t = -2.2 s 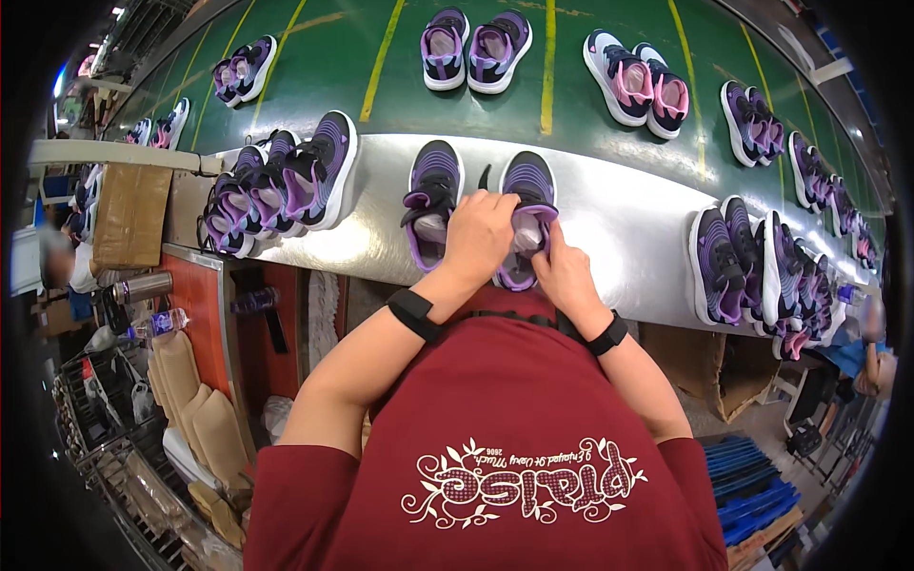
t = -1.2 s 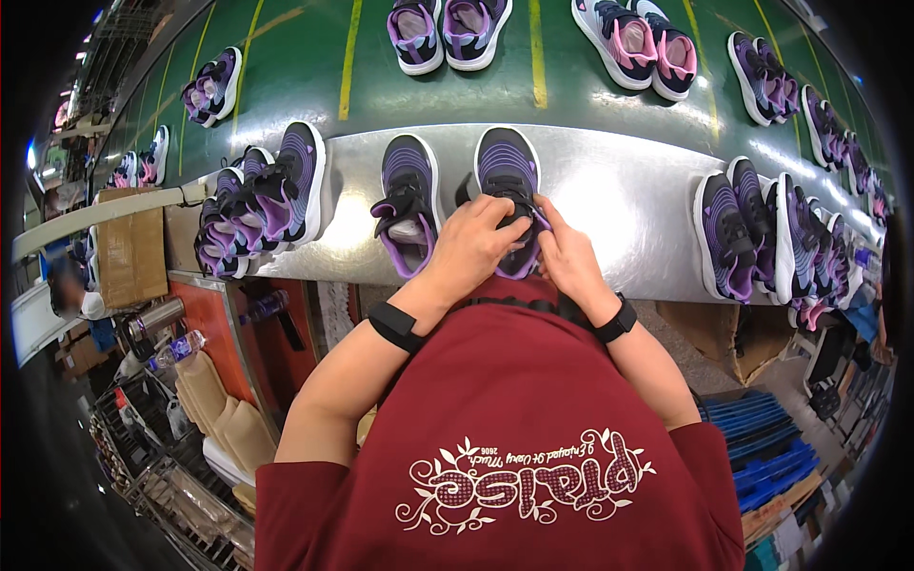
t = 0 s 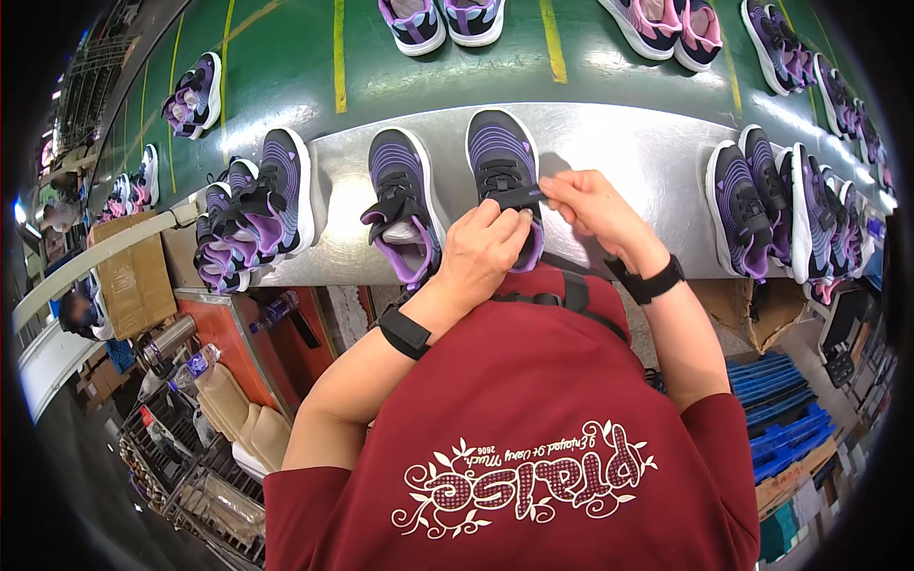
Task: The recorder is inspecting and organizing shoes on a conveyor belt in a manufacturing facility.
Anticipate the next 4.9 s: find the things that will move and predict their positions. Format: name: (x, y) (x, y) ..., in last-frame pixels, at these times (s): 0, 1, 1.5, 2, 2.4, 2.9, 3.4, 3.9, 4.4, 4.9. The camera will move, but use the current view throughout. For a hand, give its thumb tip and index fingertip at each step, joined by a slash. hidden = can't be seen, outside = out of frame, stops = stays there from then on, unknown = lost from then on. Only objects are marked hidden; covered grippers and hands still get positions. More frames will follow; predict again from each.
black and purple sneaker: (504, 183) (495, 209) (472, 211) (423, 215) stops
black and purple sneaker: (403, 204) (403, 204) (408, 204) (400, 236) (379, 212) (391, 203) (390, 195) (382, 198) (392, 181) (487, 233)
left hand: (511, 232)/(528, 212) (482, 255)/(480, 239) (389, 209)/(392, 234) (384, 175)/(373, 186) (378, 223)/(364, 192) (377, 227)/(388, 198) (399, 232)/(403, 217) (394, 245)/(402, 228) (393, 244)/(334, 190) (381, 355)/(359, 260)
right hand: (541, 180)/(554, 208) (530, 222)/(541, 173) (500, 221)/(493, 173) (432, 234)/(431, 193) (384, 205)/(399, 192) (443, 169)/(446, 185) (442, 173)/(450, 188) (420, 228)/(416, 172) (403, 236)/(408, 159) (378, 113)/(428, 103)

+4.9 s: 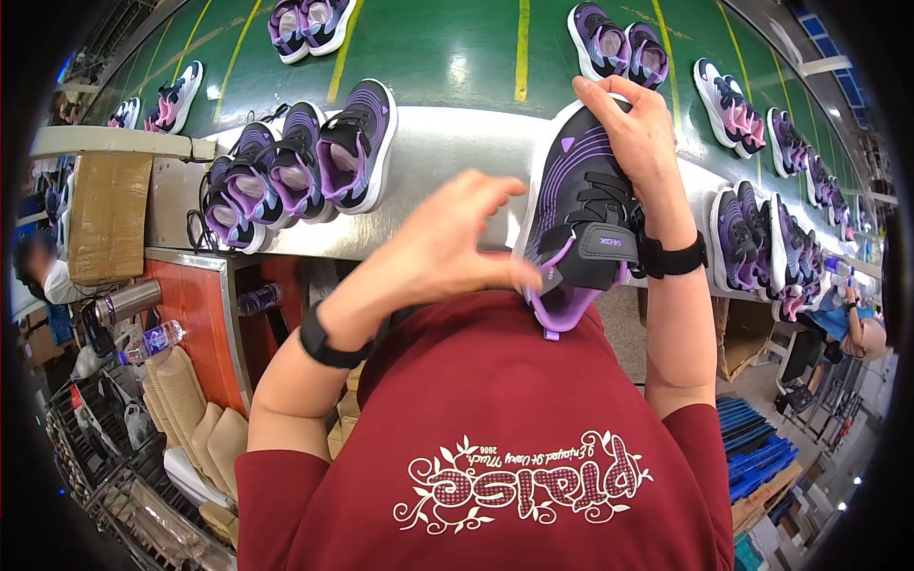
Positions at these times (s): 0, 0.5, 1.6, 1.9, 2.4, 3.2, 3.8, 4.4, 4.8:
black and purple sneaker: (588, 167) (588, 167) (588, 167) (588, 167) (550, 64) (556, 50) stops
black and purple sneaker: (583, 214) (592, 204) (593, 210) (507, 171) (509, 44) (504, 16) stops
black and purple sneaker: (328, 20) (328, 20) (328, 20) (328, 20) (328, 20) outside (527, 152) (550, 170) (544, 168)
black and purple sneaker: (290, 29) (290, 29) (290, 29) (290, 29) (290, 29) (342, 28) (453, 176) stops
left hand: (537, 283)/(515, 193) (598, 220)/(561, 248) (575, 264)/(539, 171) (499, 206)/(465, 171) (492, 40)/(458, 52) (428, 56)/(405, 46) (570, 241)/(586, 227) (545, 204)/(560, 187) (542, 221)/(549, 208)
right hand: (577, 83)/(583, 97) (586, 88)/(580, 97) (644, 120)/(627, 120) (623, 231)/(635, 185) (575, 84)/(585, 71) (567, 148)/(557, 142) (553, 209)/(552, 167) (561, 215)/(565, 176) (549, 227)/(558, 189)

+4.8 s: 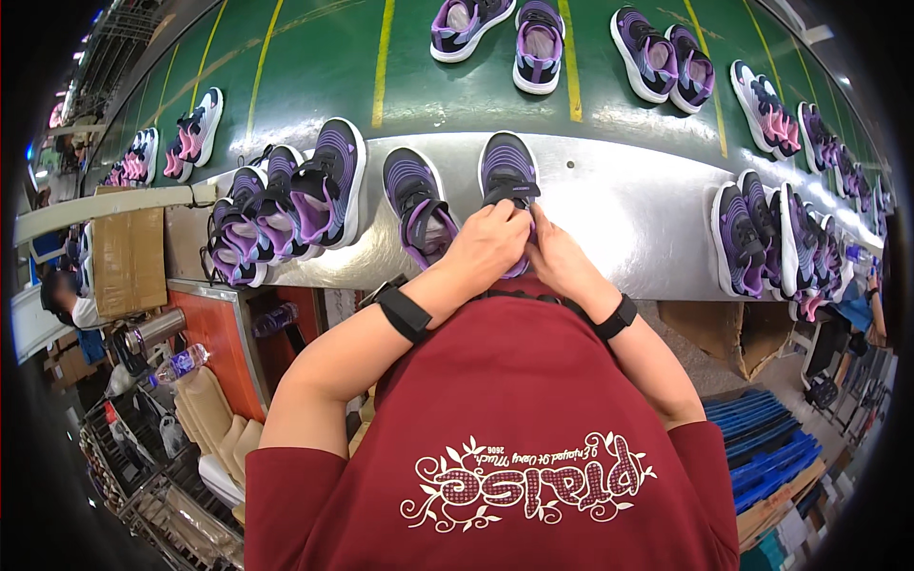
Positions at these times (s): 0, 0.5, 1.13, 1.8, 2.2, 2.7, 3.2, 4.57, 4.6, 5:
black and purple sneaker: (508, 188) (516, 190) (519, 193) (522, 194) (467, 178) stops
black and purple sneaker: (420, 207) (420, 207) (420, 207) (423, 212) (427, 210) (428, 204) (422, 202) (539, 234) (538, 235) (543, 256)
left hand: (513, 242)/(519, 228) (513, 237)/(525, 224) (510, 230)/(521, 219) (428, 249)/(401, 215) (437, 224)/(434, 203) (445, 240)/(444, 234) (433, 260)/(450, 239) (524, 275)/(495, 301) (529, 274)/(500, 302) (523, 304)/(486, 333)
right hand: (527, 245)/(535, 203) (544, 190)/(547, 217) (523, 216)/(538, 245) (565, 214)/(578, 183) (461, 193)/(464, 192) (467, 191)/(479, 202) (462, 218)/(461, 192) (477, 102)/(508, 108) (476, 103)/(507, 110) (508, 116)/(521, 130)

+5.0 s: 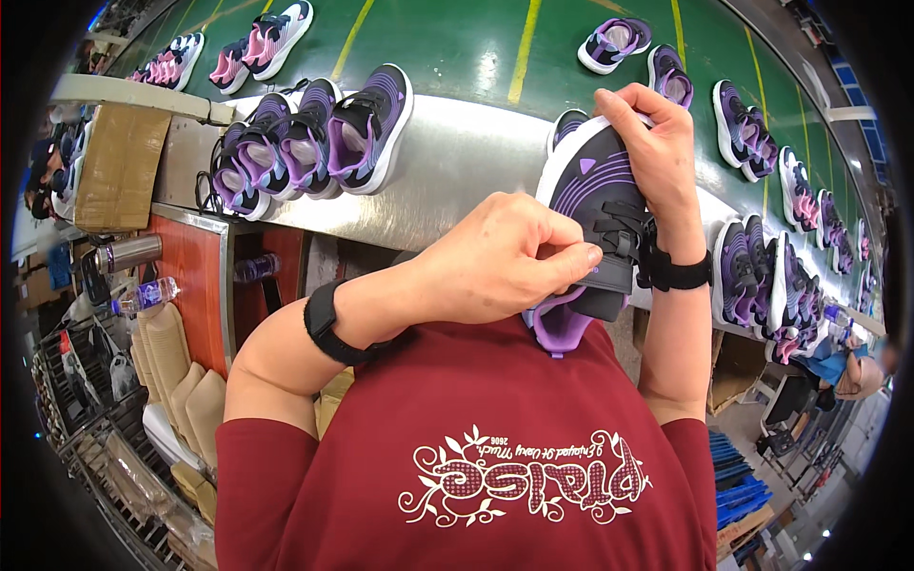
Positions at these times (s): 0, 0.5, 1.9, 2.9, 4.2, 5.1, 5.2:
black and purple sneaker: (593, 231) (584, 231) (534, 159) (520, 27) stops
white, navy and pink sneaker: (280, 39) (280, 39) (280, 39) outside outside (594, 178) (602, 183)
white, navy and pink sneaker: (241, 60) (241, 60) (241, 60) (241, 60) outside (443, 146) (443, 146)
left hand: (593, 259)/(545, 286) (572, 259)/(523, 279) (528, 240)/(540, 192) (336, 46)/(324, 34) (438, 40)/(413, 28) (579, 247)/(566, 243) (570, 216)/(561, 209)
right hand: (597, 97)/(598, 114) (589, 108)/(591, 123) (628, 200)/(643, 183) (636, 212)/(645, 191) (634, 210)/(646, 190) (583, 214)/(589, 182) (577, 208)/(580, 177)

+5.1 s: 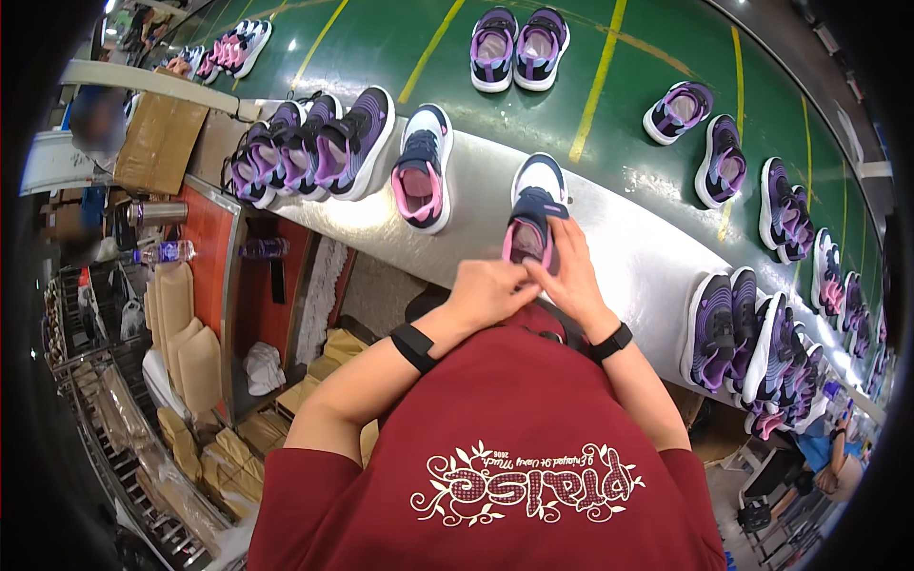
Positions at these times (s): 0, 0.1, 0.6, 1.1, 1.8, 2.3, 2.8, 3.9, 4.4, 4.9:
white, navy and pink sneaker: (536, 214) (535, 220) (525, 216) (531, 213) (535, 215) (536, 219) (533, 215) (598, 227) stops
white, navy and pink sneaker: (423, 168) (423, 168) (423, 168) (423, 168) (423, 168) (423, 168) (423, 168) (494, 201) (512, 206) (503, 206)
left hand: (530, 281)/(518, 275) (522, 249)/(513, 241) (508, 231)/(512, 211) (517, 249)/(532, 236) (516, 259)/(537, 245) (509, 261)/(529, 249) (500, 244)/(508, 220) (451, 203)/(461, 204) (501, 217)/(477, 243) (484, 213)/(473, 232)
right hand: (544, 249)/(554, 218) (535, 243)/(543, 212) (533, 255)/(519, 219) (531, 259)/(556, 226) (562, 216)/(562, 241) (545, 248)/(541, 271) (529, 258)/(556, 230) (464, 258)/(483, 249) (486, 267)/(505, 264) (479, 260)/(495, 259)

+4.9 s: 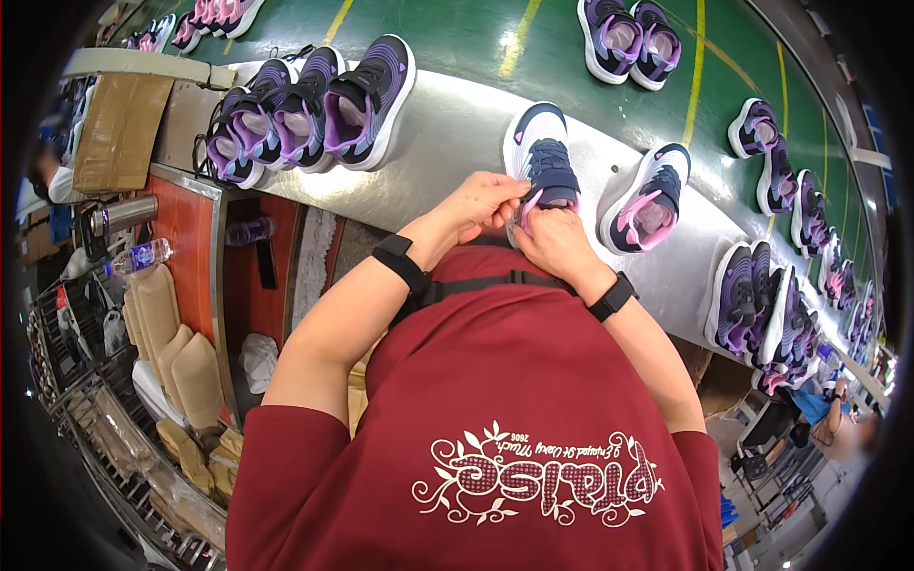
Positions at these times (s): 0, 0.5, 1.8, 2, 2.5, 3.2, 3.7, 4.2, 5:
white, navy and pink sneaker: (646, 198) (646, 198) (646, 198) (648, 196) (604, 172) (558, 7) stops
white, navy and pink sneaker: (543, 171) (557, 181) (542, 181) (552, 171) (545, 154) (504, 5) stops
black and purple sneaker: (370, 103) (370, 103) (370, 103) (370, 103) (370, 103) (370, 103) (522, 144) (593, 165) (575, 190)
left hand: (529, 180)/(517, 201) (562, 161)/(543, 177) (511, 188)/(504, 192) (556, 265)/(579, 227) (555, 244)/(566, 212) (449, 130)/(435, 91) (529, 214)/(518, 208) (596, 217)/(615, 178) (554, 156)/(558, 161)
right hand: (518, 230)/(534, 229) (533, 230)/(553, 236) (630, 216)/(644, 198) (646, 224)/(675, 200) (593, 223)/(616, 183) (606, 232)/(603, 217) (582, 201)/(588, 177) (590, 213)/(607, 175) (588, 219)/(576, 198)

